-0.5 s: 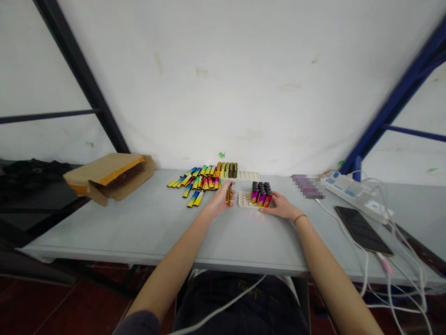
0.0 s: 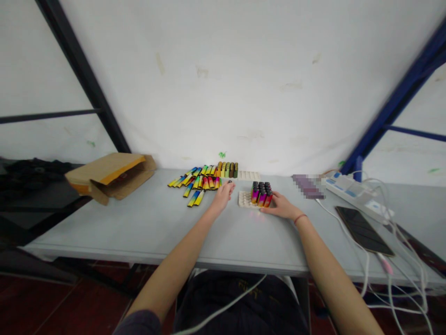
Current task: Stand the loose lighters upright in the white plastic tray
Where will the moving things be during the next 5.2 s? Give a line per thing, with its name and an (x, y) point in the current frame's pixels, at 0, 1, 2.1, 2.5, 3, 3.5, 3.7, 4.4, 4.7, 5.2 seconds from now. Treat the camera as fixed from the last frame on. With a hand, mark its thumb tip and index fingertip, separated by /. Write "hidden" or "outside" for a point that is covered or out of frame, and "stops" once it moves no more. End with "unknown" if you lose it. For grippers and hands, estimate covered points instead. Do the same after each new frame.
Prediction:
yellow lighter: (230, 186) (229, 186) (251, 197) stops
yellow lighter: (199, 198) (199, 198) (199, 198) (199, 198) (199, 198) (217, 190) (229, 186) (231, 189) stops
left hand: (234, 184)/(233, 188) (233, 186)/(232, 187) (254, 198)/(256, 193) (253, 199)/(257, 193) (202, 196)/(197, 196) unknown

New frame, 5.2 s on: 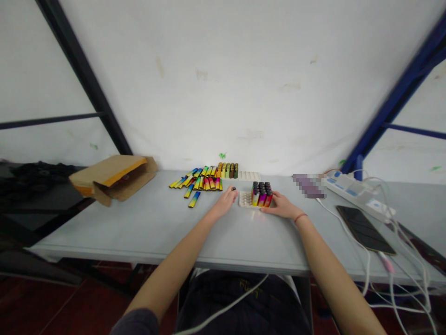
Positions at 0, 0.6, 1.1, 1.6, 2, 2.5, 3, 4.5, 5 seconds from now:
yellow lighter: (233, 191) (232, 190) (233, 190) (243, 184) (246, 187) stops
blue and yellow lighter: (194, 199) (194, 199) (194, 199) (194, 199) (194, 199) (194, 199) (196, 198) (233, 195) (229, 190)
left hand: (236, 191)/(235, 197) (235, 191)/(234, 197) (237, 189)/(233, 189) (248, 181)/(245, 175) (245, 183)/(247, 179) (247, 187)/(250, 183) (195, 198)/(193, 202) (238, 185)/(236, 194) unknown

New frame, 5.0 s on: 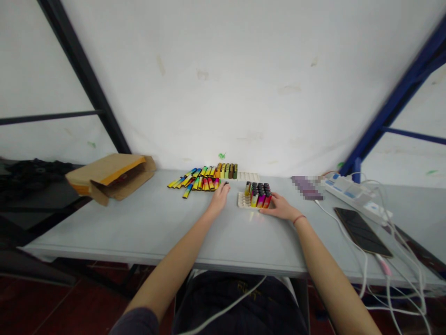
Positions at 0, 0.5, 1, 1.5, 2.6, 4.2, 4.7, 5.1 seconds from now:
blue and yellow lighter: (228, 191) (224, 186) (236, 189) (244, 190) (248, 190) stops
blue and yellow lighter: (188, 191) (188, 191) (188, 191) (188, 191) (186, 189) (225, 188) (231, 184) (234, 181)

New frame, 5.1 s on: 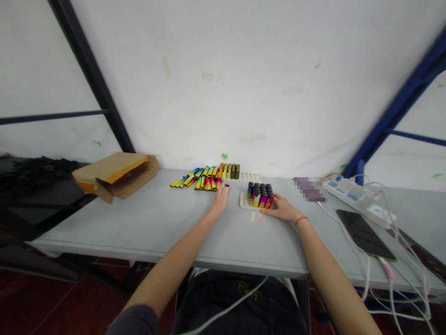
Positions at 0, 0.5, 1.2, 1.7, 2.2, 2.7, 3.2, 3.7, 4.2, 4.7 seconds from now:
blue and yellow lighter: (236, 181) (241, 178) (250, 192) stops
magenta and yellow lighter: (219, 182) (219, 182) (219, 182) (219, 182) (219, 182) (228, 182) (231, 188) (233, 191) (232, 190) (231, 188)

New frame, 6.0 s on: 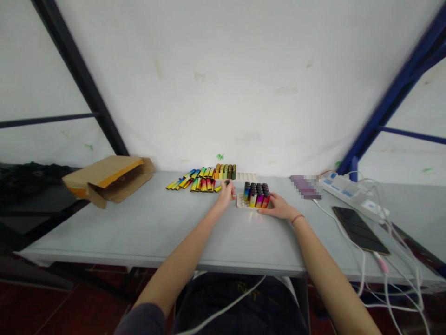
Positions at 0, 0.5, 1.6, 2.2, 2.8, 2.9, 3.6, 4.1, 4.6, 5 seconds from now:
magenta and yellow lighter: (228, 184) (246, 195) (247, 197) (247, 197) (247, 197) (247, 197) (247, 197) hidden hidden hidden
green and yellow lighter: (218, 189) (218, 189) (229, 189) (228, 190) (228, 190) (227, 190) (241, 188) (246, 197) stops
left hand: (234, 181)/(233, 183) (249, 197)/(252, 192) (224, 193)/(226, 191) unknown

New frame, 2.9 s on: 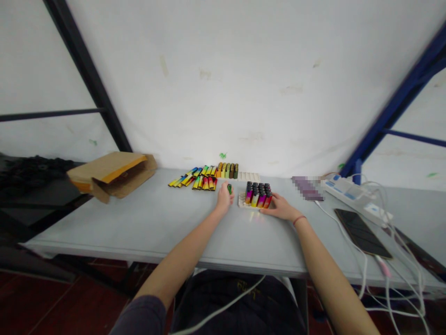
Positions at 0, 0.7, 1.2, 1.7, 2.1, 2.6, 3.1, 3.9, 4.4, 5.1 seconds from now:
green and yellow lighter: (229, 189) (243, 187) (248, 196) stops
red and yellow lighter: (210, 182) (210, 182) (210, 182) (213, 179) (215, 177) (217, 174) (221, 177) (223, 186) (223, 186) (242, 187)
left hand: (227, 180)/(230, 190) (248, 188)/(247, 187) (251, 197)/(252, 192) (232, 184)/(233, 181) (214, 183)/(211, 183) (214, 177)/(215, 178) (224, 172)/(224, 179) (220, 178)/(223, 188) (219, 176)/(225, 185) (243, 184)/(245, 183)

